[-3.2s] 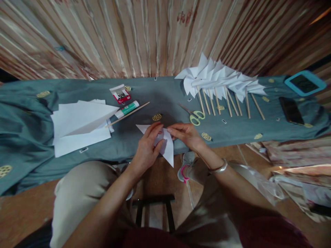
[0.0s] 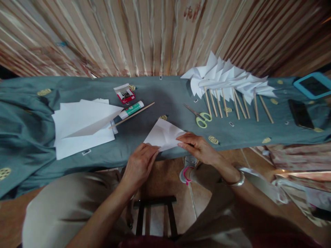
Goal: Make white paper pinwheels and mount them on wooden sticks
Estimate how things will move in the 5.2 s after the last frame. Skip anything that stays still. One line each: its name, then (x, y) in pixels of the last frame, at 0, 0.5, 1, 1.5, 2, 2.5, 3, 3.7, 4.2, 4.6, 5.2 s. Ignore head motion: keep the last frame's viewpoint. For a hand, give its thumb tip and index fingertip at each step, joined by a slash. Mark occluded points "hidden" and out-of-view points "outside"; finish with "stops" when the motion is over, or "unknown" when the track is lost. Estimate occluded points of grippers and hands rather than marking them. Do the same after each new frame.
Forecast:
left hand: (158, 153)/(162, 151) (152, 150)/(155, 147) (149, 150)/(150, 152) (170, 165)/(174, 150) (172, 166)/(172, 148) (170, 165)/(171, 147) (170, 165)/(171, 147) (160, 167)/(163, 148) (150, 170)/(155, 152) (140, 173)/(146, 155) (135, 174)/(141, 154)
right hand: (178, 145)/(173, 146) (178, 136)/(176, 139) (176, 138)/(176, 141) (174, 135)/(175, 138) (174, 134)/(174, 136) (174, 133)/(174, 137) (174, 132)/(174, 127) (166, 145)/(171, 143) (171, 144)/(174, 143) (188, 138)/(188, 139) (193, 139)/(190, 139)

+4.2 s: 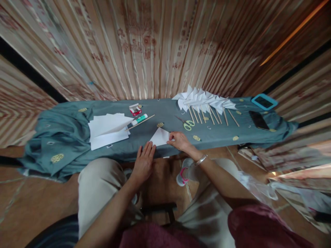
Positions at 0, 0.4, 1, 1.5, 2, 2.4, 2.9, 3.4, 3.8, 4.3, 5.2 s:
creased white paper square: (161, 137) (162, 138) (162, 138) (161, 137) (165, 119) (164, 129) (168, 133) (165, 126) (162, 125) (160, 120) (155, 111)
green-handled scissors: (186, 123) (186, 123) (186, 123) (186, 123) (186, 123) (186, 123) (186, 123) (186, 123) (185, 123) (184, 123) (171, 130)
left hand: (152, 160)/(156, 146) (145, 162)/(150, 148) (142, 163)/(146, 148) (156, 146)/(152, 131) (152, 139)/(141, 126) (159, 130)/(154, 124) (158, 130)/(155, 129) (153, 127)/(152, 128) (152, 124)/(150, 123) (151, 120)/(150, 119) (146, 116)/(145, 116)
right hand: (167, 142)/(169, 141) (179, 138)/(180, 139) (183, 139)/(181, 139) (166, 132)/(164, 129) (172, 128)/(171, 127) (173, 140)/(170, 139) (168, 141)/(166, 144) (189, 125)/(186, 120) (187, 125)/(185, 123) (183, 125)/(184, 123) (172, 136)/(166, 131)

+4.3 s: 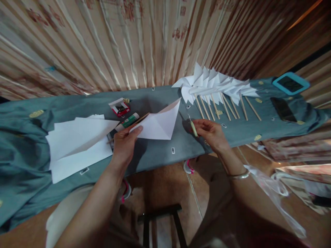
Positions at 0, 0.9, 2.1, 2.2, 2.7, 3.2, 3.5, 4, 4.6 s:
creased white paper square: (158, 124) (148, 113) (149, 114) (149, 115) (150, 115) (149, 115) (149, 114) (148, 115) (154, 118)
green-handled scissors: (192, 125) (176, 143) (174, 145) (174, 144) stops
left hand: (143, 127)/(142, 124) (135, 121)/(133, 121) (135, 121)/(134, 123) (134, 121)/(134, 122) (135, 122)/(133, 121) (133, 121)/(132, 120) (133, 122)/(132, 121) (133, 122)/(132, 121) (139, 125)/(138, 122)
right hand: (192, 128)/(191, 124) (179, 154)/(169, 143) (176, 156)/(167, 144) (176, 157)/(167, 145) (174, 157)/(166, 145) stops

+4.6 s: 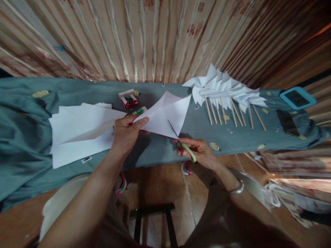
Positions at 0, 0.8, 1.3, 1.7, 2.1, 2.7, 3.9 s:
left hand: (150, 118)/(148, 115) (150, 118)/(148, 115) (153, 120)/(151, 119) (154, 121)/(153, 118) stops
right hand: (180, 155)/(173, 143) (181, 152)/(175, 142) (181, 152)/(176, 141) (181, 151)/(175, 137) (181, 150)/(176, 137) (181, 151)/(176, 139) (180, 149)/(174, 139)

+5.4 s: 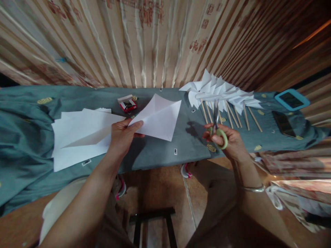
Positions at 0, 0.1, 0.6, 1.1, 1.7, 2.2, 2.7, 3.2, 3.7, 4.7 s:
creased white paper square: (157, 117) (165, 127) (171, 134) (152, 121) (148, 117) (139, 111) (133, 106) (134, 108) (137, 109) (142, 110)
green-handled scissors: (215, 130) (218, 124) (196, 122) (174, 119) (175, 120) (174, 135) (169, 148) stops
left hand: (145, 121)/(143, 121) (151, 127)/(149, 126) (157, 130)/(154, 121) (173, 142)/(166, 125) (155, 129)/(151, 122) (150, 123)/(145, 122) (145, 120)/(140, 119) (148, 123)/(140, 116) (151, 127)/(144, 118) (152, 129)/(143, 120)
right hand: (210, 137)/(205, 128) (204, 134)/(208, 121) (185, 131)/(190, 120) (165, 124)/(169, 117) (162, 125)/(168, 122) (165, 140)/(165, 138) (163, 157)/(162, 151) (160, 159)/(160, 156) stops

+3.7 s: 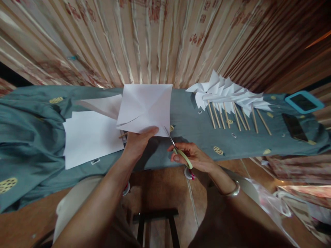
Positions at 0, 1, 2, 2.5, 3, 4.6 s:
creased white paper square: (146, 110) (150, 111) (148, 110) (149, 110) (149, 109) (153, 113)
left hand: (159, 128)/(152, 119) (159, 130)/(151, 120) (158, 130)/(151, 127) (158, 130)/(150, 125) (157, 130)/(151, 127) (161, 133)/(152, 120)

